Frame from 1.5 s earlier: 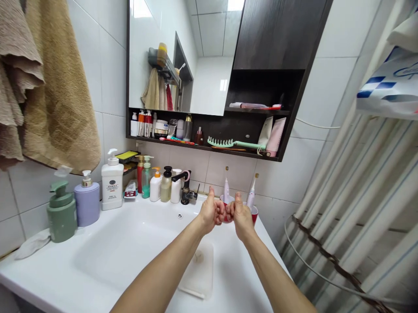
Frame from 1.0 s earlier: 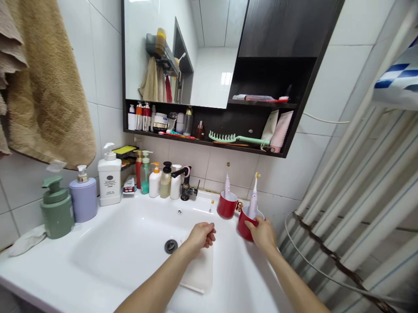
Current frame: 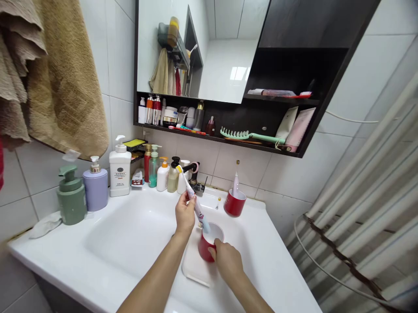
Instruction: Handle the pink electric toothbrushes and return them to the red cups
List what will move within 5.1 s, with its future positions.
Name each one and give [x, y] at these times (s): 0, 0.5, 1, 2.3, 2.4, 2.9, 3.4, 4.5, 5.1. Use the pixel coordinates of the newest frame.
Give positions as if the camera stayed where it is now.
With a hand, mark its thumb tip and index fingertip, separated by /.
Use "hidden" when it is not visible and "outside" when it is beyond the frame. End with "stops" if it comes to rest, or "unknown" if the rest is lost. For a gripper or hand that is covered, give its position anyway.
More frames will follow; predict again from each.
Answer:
pink and blue electric toothbrush with cartoon print: [198, 210] [209, 221] [224, 233] [216, 236] [216, 236] [216, 236] [217, 236] [226, 234] [238, 217]
white brush head with yellow tip: [182, 174] [187, 180] [199, 191] [194, 199] [193, 199] [193, 200] [193, 200] [206, 200] [215, 196]
left hand: [196, 196]/[194, 191] [201, 200]/[200, 200] [206, 204]/[207, 207] [200, 208]/[200, 208] [200, 208]/[200, 208] [200, 210]/[200, 209] [199, 210]/[200, 209] [207, 204]/[206, 205] [214, 199]/[212, 198]
right hand: [213, 245]/[212, 250] [227, 237]/[221, 232] [221, 243]/[217, 247] [214, 247]/[212, 253] [214, 247]/[212, 252] [215, 248]/[213, 254] [215, 249]/[214, 253] [219, 246]/[216, 251] [228, 236]/[222, 237]

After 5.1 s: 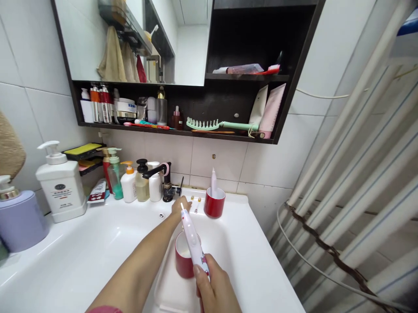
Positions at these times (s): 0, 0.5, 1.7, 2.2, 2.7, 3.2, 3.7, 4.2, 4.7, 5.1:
red cup with gold ornament: [186, 256] [186, 256] [186, 256] [186, 256] [186, 256] [183, 267] [190, 261] [237, 246] [245, 219] [238, 217]
red cup with gold ornament: [214, 203] [214, 203] [214, 203] [214, 203] [214, 203] [214, 203] [214, 203] [214, 203] [214, 203] [216, 212]
pink and blue electric toothbrush with cartoon print: [195, 245] [196, 247] [182, 260] [182, 261] [184, 261] [192, 259] [189, 228] [235, 211] [245, 193] [250, 191]
white brush head with yellow tip: [191, 201] [191, 202] [159, 216] [158, 209] [162, 210] [181, 195] [191, 192] [240, 174] [251, 167] [255, 169]
left hand: [192, 204]/[187, 204] [191, 207]/[188, 206] [164, 211]/[163, 216] [167, 213]/[166, 218] [170, 215]/[171, 222] [180, 220]/[184, 223] [177, 272]/[186, 257] [232, 250]/[239, 244] [241, 216]/[244, 209] [213, 214]/[215, 213]
right hand: [194, 262]/[192, 259] [197, 262]/[194, 264] [179, 279]/[180, 286] [180, 279]/[182, 288] [182, 278]/[183, 286] [186, 252]/[181, 256] [182, 232]/[184, 238] [232, 211]/[230, 213] [244, 195]/[243, 193] [239, 199]/[240, 191]

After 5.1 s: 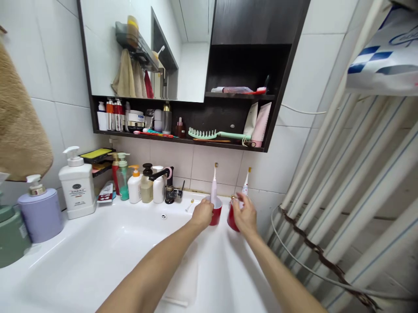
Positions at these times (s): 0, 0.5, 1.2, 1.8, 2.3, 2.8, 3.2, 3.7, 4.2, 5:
red cup with gold ornament: [214, 212] [193, 258] [189, 256] stops
pink and blue electric toothbrush: [214, 191] [196, 231] [192, 256] [185, 257] [183, 258] [185, 255] [185, 254] [188, 251] [183, 259] [183, 259]
white brush head with yellow tip: [216, 169] [198, 197] [174, 212] [166, 210] [164, 211] [177, 204] [188, 202] [187, 202] [165, 210] [166, 210]
left hand: [211, 213]/[213, 213] [185, 264]/[192, 261] [182, 221]/[184, 226] [173, 219]/[174, 222] [173, 220]/[173, 224] [179, 210]/[179, 213] [186, 205]/[186, 208] [188, 207]/[187, 208] [173, 218]/[172, 220] [176, 218]/[173, 223]
right hand: [234, 199]/[236, 193] [192, 233]/[192, 233] [187, 259]/[184, 252] [181, 260]/[177, 263] [181, 262]/[177, 269] [181, 265]/[179, 262] [183, 265]/[183, 258] [188, 261]/[185, 254] [180, 267]/[178, 269] [178, 268]/[177, 267]

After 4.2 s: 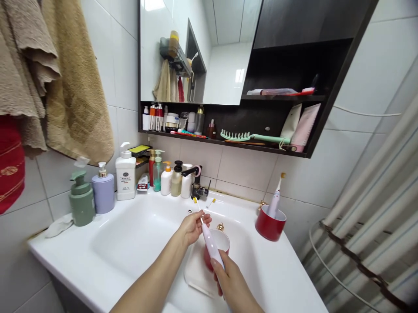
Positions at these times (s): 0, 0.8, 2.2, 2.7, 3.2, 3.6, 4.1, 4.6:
red cup with gold ornament: [216, 250] [216, 250] [216, 250] [216, 250] [218, 256] [226, 232] [240, 209] [237, 206]
pink and blue electric toothbrush: [214, 252] [214, 252] [220, 260] [224, 240] [221, 225] [230, 209] [243, 190] [243, 189]
white brush head with yellow tip: [197, 204] [197, 205] [204, 205] [223, 188] [227, 195] [236, 180] [250, 168] [250, 169]
left hand: [204, 213]/[203, 214] [207, 214]/[204, 217] [211, 215]/[213, 222] [207, 211]/[211, 214] [213, 258]/[216, 256] [224, 231]/[228, 231] [240, 206]/[242, 208] [242, 196]/[232, 176]
right hand: [212, 258]/[209, 259] [211, 258]/[208, 257] [216, 250]/[214, 259] [222, 228]/[219, 236] [217, 225]/[217, 234] [232, 213]/[233, 211] [247, 204]/[248, 197] [254, 200]/[263, 186]

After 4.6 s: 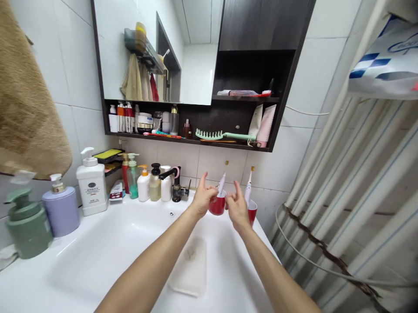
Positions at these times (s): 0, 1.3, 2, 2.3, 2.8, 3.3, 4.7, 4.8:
red cup with gold ornament: [251, 212] [242, 230] [195, 248] stops
pink and blue electric toothbrush with cartoon print: [248, 193] [249, 208] [186, 216] [190, 236] [198, 243] [194, 244] [198, 241] [200, 239]
white brush head with yellow tip: [252, 172] [259, 179] [176, 178] [179, 185] [181, 205] [177, 207] [189, 204] [187, 203]
left hand: [217, 194]/[208, 174] [196, 231]/[196, 237] [184, 203]/[185, 201] [188, 210]/[187, 209] [188, 215]/[189, 217] [184, 214]/[185, 216] [188, 208]/[187, 207] [187, 208]/[186, 207]
right hand: [228, 196]/[236, 182] [239, 227]/[242, 231] [195, 251]/[195, 253] [206, 240]/[203, 233] [196, 254]/[195, 250] [195, 254]/[192, 253] [199, 255]/[197, 243] [200, 251]/[197, 244]

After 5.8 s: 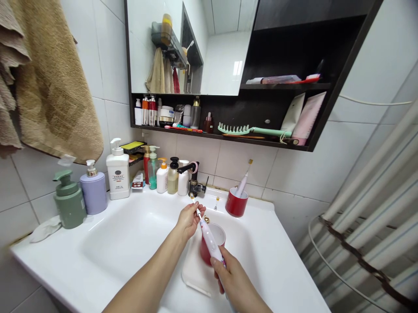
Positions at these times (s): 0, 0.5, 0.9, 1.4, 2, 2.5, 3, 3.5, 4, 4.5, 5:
red cup with gold ornament: [212, 245] [212, 245] [212, 245] [212, 245] [214, 250] [231, 257] [270, 229] [263, 214] stops
red cup with gold ornament: [236, 202] [236, 202] [236, 202] [236, 202] [236, 202] [236, 202] [236, 202] [238, 209] [220, 255] [216, 256] [212, 254]
pink and blue electric toothbrush with cartoon print: [213, 247] [218, 247] [219, 246] [221, 257] [218, 211] [234, 223] [277, 208] [272, 197] stops
pink and blue electric toothbrush: [241, 186] [241, 186] [241, 186] [241, 186] [241, 186] [241, 186] [241, 186] [242, 189] [224, 226] [241, 262] [220, 256]
white brush head with yellow tip: [194, 201] [201, 199] [202, 196] [205, 195] [228, 177] [242, 192] [292, 178] [286, 173] stops
white brush head with yellow tip: [250, 164] [250, 164] [250, 164] [250, 164] [250, 164] [250, 164] [250, 164] [250, 167] [233, 193] [229, 195] [203, 202]
left hand: [198, 203]/[197, 205] [207, 206]/[208, 210] [209, 206]/[210, 211] [212, 206]/[212, 211] [208, 246]/[212, 241] [225, 252]/[229, 252] [269, 223]/[275, 228] [236, 210]/[240, 210] [217, 256]/[223, 257] [217, 228]/[222, 228] [210, 211]/[212, 218]
right hand: [212, 256]/[208, 254] [215, 251]/[211, 254] [215, 248]/[212, 248] [215, 246]/[213, 256] [215, 210]/[215, 215] [231, 220]/[229, 228] [274, 210]/[273, 207] [271, 201]/[273, 196] [220, 229]/[219, 228] [238, 239]/[231, 247] [214, 248]/[210, 244]

